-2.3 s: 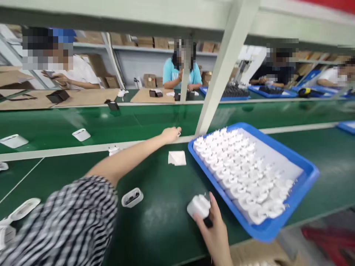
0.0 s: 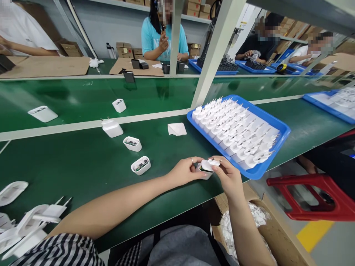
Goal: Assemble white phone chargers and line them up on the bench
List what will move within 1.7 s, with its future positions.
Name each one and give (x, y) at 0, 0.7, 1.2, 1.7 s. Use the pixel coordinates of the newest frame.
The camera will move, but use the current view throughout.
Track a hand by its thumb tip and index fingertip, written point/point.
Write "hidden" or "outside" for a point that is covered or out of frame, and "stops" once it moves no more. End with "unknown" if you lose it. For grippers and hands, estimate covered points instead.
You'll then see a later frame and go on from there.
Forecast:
white charger shell: (204, 171) (199, 162) (202, 166) (202, 166)
white two-pin plug cap: (211, 163) (221, 156) (214, 150) (250, 147)
green circuit board: (204, 168) (210, 164) (202, 155) (198, 155)
left hand: (207, 175)/(206, 164) (205, 173)/(202, 151) (206, 160)/(206, 153) (199, 159)/(199, 155)
right hand: (213, 164)/(210, 161) (224, 155)/(223, 152) (220, 147)/(215, 145) (265, 145)/(260, 145)

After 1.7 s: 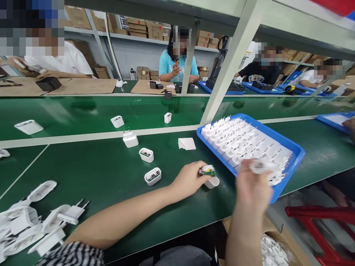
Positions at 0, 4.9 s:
white charger shell with board: (29, 127) (141, 137)
left hand: (209, 175)/(209, 171) (196, 172)/(200, 166)
right hand: (275, 167)/(270, 167) (146, 145)/(141, 128)

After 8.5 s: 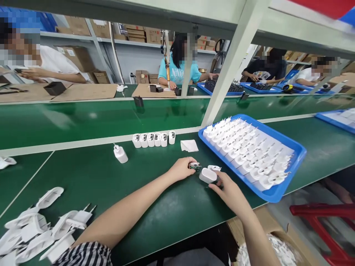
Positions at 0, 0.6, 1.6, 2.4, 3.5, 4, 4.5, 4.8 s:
white charger shell: (208, 176) (208, 178) (202, 169) (211, 183) (215, 173) (205, 182) (198, 179) (194, 178)
white two-pin plug cap: (215, 168) (215, 168) (215, 168) (215, 168) hidden (214, 169) (213, 168) (198, 174)
green circuit board: (194, 166) (204, 167) (230, 170) (215, 191) (208, 171) (202, 180) (197, 177) (190, 173)
left hand: (194, 171)/(197, 164) (202, 171)/(206, 157) (201, 175)/(206, 163) (211, 174)/(216, 158) (211, 179)/(215, 159) (205, 182)/(211, 171) (197, 182)/(198, 164) (199, 183)/(199, 173)
right hand: (212, 184)/(210, 173) (205, 177)/(207, 159) (236, 174)/(232, 165) (205, 201)/(235, 181) (199, 186)/(218, 157) (215, 168)/(216, 160) (209, 170)/(207, 165) (199, 176)/(197, 172)

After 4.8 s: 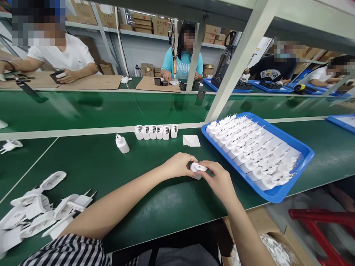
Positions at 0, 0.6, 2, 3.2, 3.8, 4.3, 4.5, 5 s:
white charger shell: (195, 171) (197, 172) (201, 173) (200, 173) (200, 166) (203, 167) (203, 168) (203, 171)
white two-pin plug cap: (199, 168) (200, 169) (202, 170) (201, 168) (202, 161) (205, 162) (205, 164) (204, 168)
blue tray of chargers: (257, 154) (257, 154) (257, 154) hidden hidden (292, 186) (277, 174) (277, 174)
left hand: (199, 177)/(199, 167) (197, 177)/(191, 173) (195, 172)/(193, 175) (201, 180)/(201, 170) (202, 171)/(201, 161) (204, 172)/(204, 165) (205, 172)/(204, 165) (198, 175)/(203, 168)
right hand: (200, 170)/(197, 166) (200, 174)/(198, 168) (201, 175)/(199, 176) unknown

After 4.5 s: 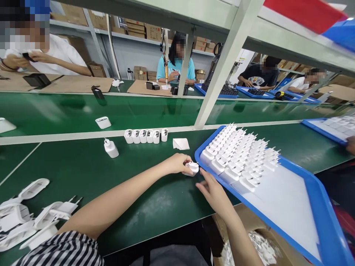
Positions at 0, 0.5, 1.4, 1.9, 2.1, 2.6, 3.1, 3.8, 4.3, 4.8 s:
white charger shell: (191, 170) (191, 173) (187, 174) (186, 183) (186, 184) (187, 184) (189, 185) (185, 186) (191, 187) (192, 188)
white two-pin plug cap: (193, 166) (192, 170) (190, 170) (190, 180) (190, 180) (190, 180) (191, 181) (192, 183) (196, 185) (203, 171)
green circuit board: hidden hidden hidden hidden hidden hidden hidden (182, 185) (186, 185) (192, 188)
white charger shell with board: (103, 122) (103, 122) (103, 122) (154, 119) (160, 158) (159, 168) stops
left hand: (193, 174)/(193, 167) (186, 177)/(191, 170) (152, 129)/(152, 124) (155, 125)/(152, 122) (158, 159)/(158, 153) (192, 191)/(190, 179) (193, 195)/(191, 172) (194, 194)/(194, 180) (197, 192)/(196, 184) (193, 200)/(194, 182)
right hand: (203, 183)/(200, 170) (192, 175)/(191, 176) (189, 176)/(187, 170) (188, 182)/(185, 178) stops

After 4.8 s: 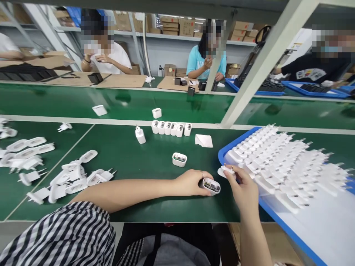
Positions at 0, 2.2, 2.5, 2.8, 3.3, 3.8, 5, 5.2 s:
white charger shell: (211, 185) (230, 136) stops
white two-pin plug cap: (226, 171) hidden (218, 167) (226, 163) (198, 168) (197, 167) (203, 164) (203, 164)
green circuit board: (211, 185) (232, 133) stops
white charger shell with board: (157, 113) hidden (205, 115) (203, 166) (195, 173) (199, 175) (197, 167) (197, 167)
left hand: (211, 198)/(214, 180) (208, 116)/(206, 111) (201, 120)/(202, 116) (196, 173)/(203, 168) (199, 179)/(199, 175) (196, 185)/(191, 181) (127, 154)/(132, 150) (180, 178)/(192, 174)

